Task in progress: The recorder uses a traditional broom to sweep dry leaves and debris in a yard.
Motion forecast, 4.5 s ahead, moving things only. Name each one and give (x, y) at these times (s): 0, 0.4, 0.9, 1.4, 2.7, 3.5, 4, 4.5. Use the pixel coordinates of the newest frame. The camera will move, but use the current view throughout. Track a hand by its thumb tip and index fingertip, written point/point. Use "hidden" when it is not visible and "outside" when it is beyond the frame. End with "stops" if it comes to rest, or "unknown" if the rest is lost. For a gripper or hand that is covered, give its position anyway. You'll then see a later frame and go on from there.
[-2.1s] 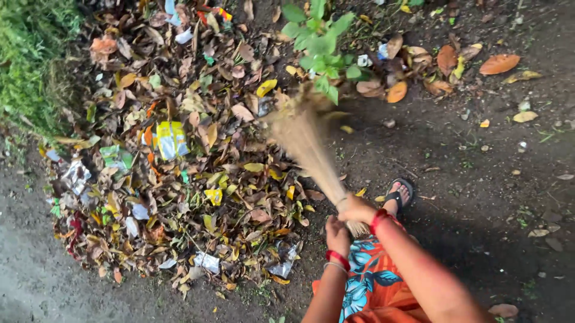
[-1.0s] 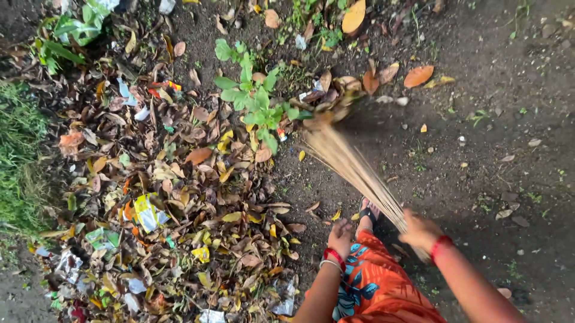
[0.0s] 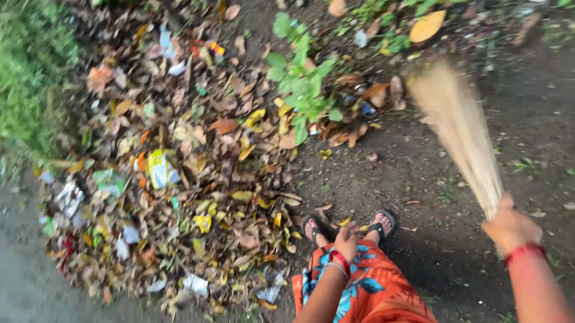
straw stick broom: (467, 148) (371, 163) (359, 176) (372, 201) (257, 182) (360, 149) (438, 101) (390, 126)
left hand: (354, 236)/(353, 222) (333, 239)/(333, 228) (307, 244)/(307, 233) (300, 242)/(298, 229) (278, 230)/(276, 218) (330, 202)/(333, 191) (336, 180)/(338, 167) (332, 183)/(331, 170)
right hand: (476, 223)/(492, 195) (416, 198)/(416, 179) (368, 222)/(377, 208) (385, 265)/(396, 241) (312, 234)/(312, 204) (382, 209)/(395, 189) (409, 146)/(427, 141) (365, 178)/(376, 172)

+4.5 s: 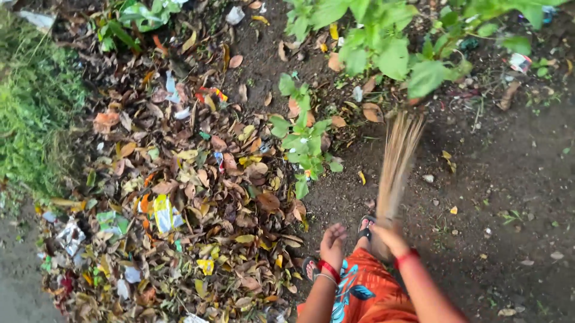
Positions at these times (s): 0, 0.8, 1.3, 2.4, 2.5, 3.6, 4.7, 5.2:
straw stick broom: (394, 179) (340, 139) (389, 172) (319, 232) (304, 225) (239, 214) (303, 178) (288, 157)
left hand: (340, 237)/(338, 224) (331, 243)/(328, 229) (327, 247)/(323, 232) (273, 280)/(269, 266) (271, 281)/(267, 268) (269, 281)/(265, 268) (265, 271)/(262, 261) (271, 252)/(267, 241)
right hand: (370, 230)/(381, 222) (361, 193)/(365, 179) (431, 239)/(434, 202) (320, 266)/(328, 260) (311, 265)/(321, 253) (261, 249)/(268, 230) (305, 230)/(317, 208) (294, 211)/(307, 184)

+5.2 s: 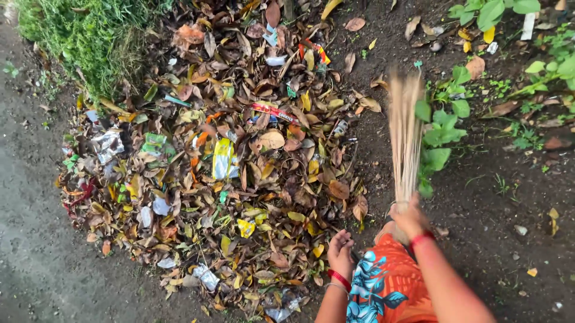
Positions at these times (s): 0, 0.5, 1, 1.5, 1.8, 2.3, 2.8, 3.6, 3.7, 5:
straw stick broom: (405, 153) (391, 162) (270, 151) (391, 199) (523, 205) (475, 194) (474, 242) (409, 198) (393, 182) (498, 174)
left hand: (345, 244)/(343, 231) (351, 242)/(348, 229) (336, 252)/(332, 238) (329, 254)/(327, 240) (344, 249)/(343, 234) (356, 234)/(357, 220) (349, 243)/(348, 229) (332, 252)/(331, 237) (332, 249)/(331, 235) (392, 173)/(397, 160)
right hand: (391, 212)/(414, 189) (385, 228)/(407, 201) (315, 209)/(317, 172) (440, 286)/(451, 254) (525, 320)/(563, 291) (511, 258)/(524, 235) (455, 287)/(468, 283) (454, 317)/(479, 275) (447, 307)/(470, 262) (459, 206)/(458, 207)

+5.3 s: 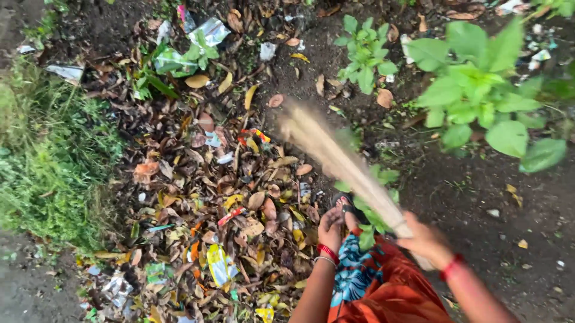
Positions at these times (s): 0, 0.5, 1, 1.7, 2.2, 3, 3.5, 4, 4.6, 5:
straw stick broom: (353, 178) (334, 142) (288, 156) (403, 70) (380, 75) (412, 10) (437, 26) outside outside outside
left hand: (337, 222)/(336, 209) (312, 221)/(309, 208) (307, 213)/(303, 202) (291, 161)/(289, 146) (303, 92)/(306, 81) (349, 1)/outside outside outside outside outside
right hand: (397, 240)/(406, 211) (373, 187)/(377, 175) (339, 185)/(335, 164) (403, 141)/(423, 123) (380, 117)/(396, 103) (392, 73)/(417, 61) (389, 54)/(400, 57) outside (480, 4)/(475, 14) outside

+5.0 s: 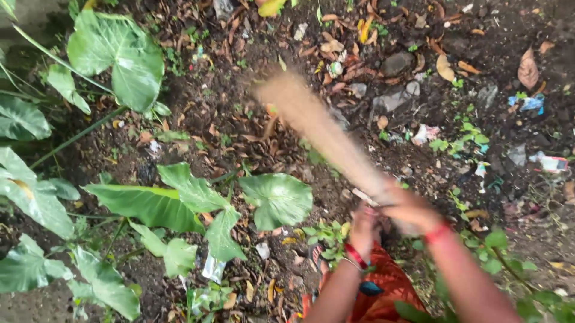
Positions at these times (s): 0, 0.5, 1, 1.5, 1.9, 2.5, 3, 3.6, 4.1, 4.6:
straw stick broom: (337, 151) (363, 148) (367, 138) (393, 164) (384, 167) (542, 138) (422, 82) (407, 62) (434, 22) outside
left hand: (365, 212)/(364, 201) (368, 214)/(361, 204) (360, 215)/(348, 202) (358, 214)/(348, 200) (351, 196)/(342, 182) (386, 147)/(388, 137) (370, 106)/(368, 97) (371, 91)/(371, 81) (376, 89)/(375, 78) (387, 66)/(384, 57)
right hand: (380, 210)/(376, 182) (393, 192)/(404, 171) (378, 187)/(386, 178) (389, 219)/(399, 205) (424, 237)/(430, 202) (498, 176)/(519, 178) (468, 147)/(478, 137) (486, 103)/(472, 83) (444, 61)/(461, 51) (425, 37)/(438, 9)

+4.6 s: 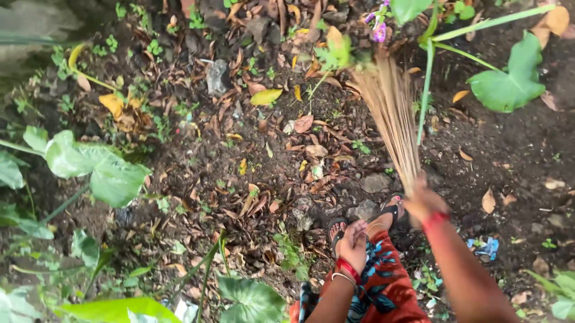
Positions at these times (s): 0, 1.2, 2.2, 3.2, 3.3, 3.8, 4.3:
straw stick broom: (397, 130) (385, 185) (267, 257) (405, 214) (429, 201) (319, 94) (344, 99)
left hand: (363, 232)/(361, 221) (296, 254)/(293, 241) (264, 271)/(260, 260) (303, 227)/(303, 216) (311, 221)/(310, 211) (338, 214)/(336, 203) (355, 197)/(351, 185)
right hand: (403, 205)/(419, 177) (393, 260)/(404, 233) (323, 305)/(316, 271) (389, 261)/(389, 265) (396, 235)/(394, 242) (342, 163)/(346, 153) (393, 146)/(396, 113)

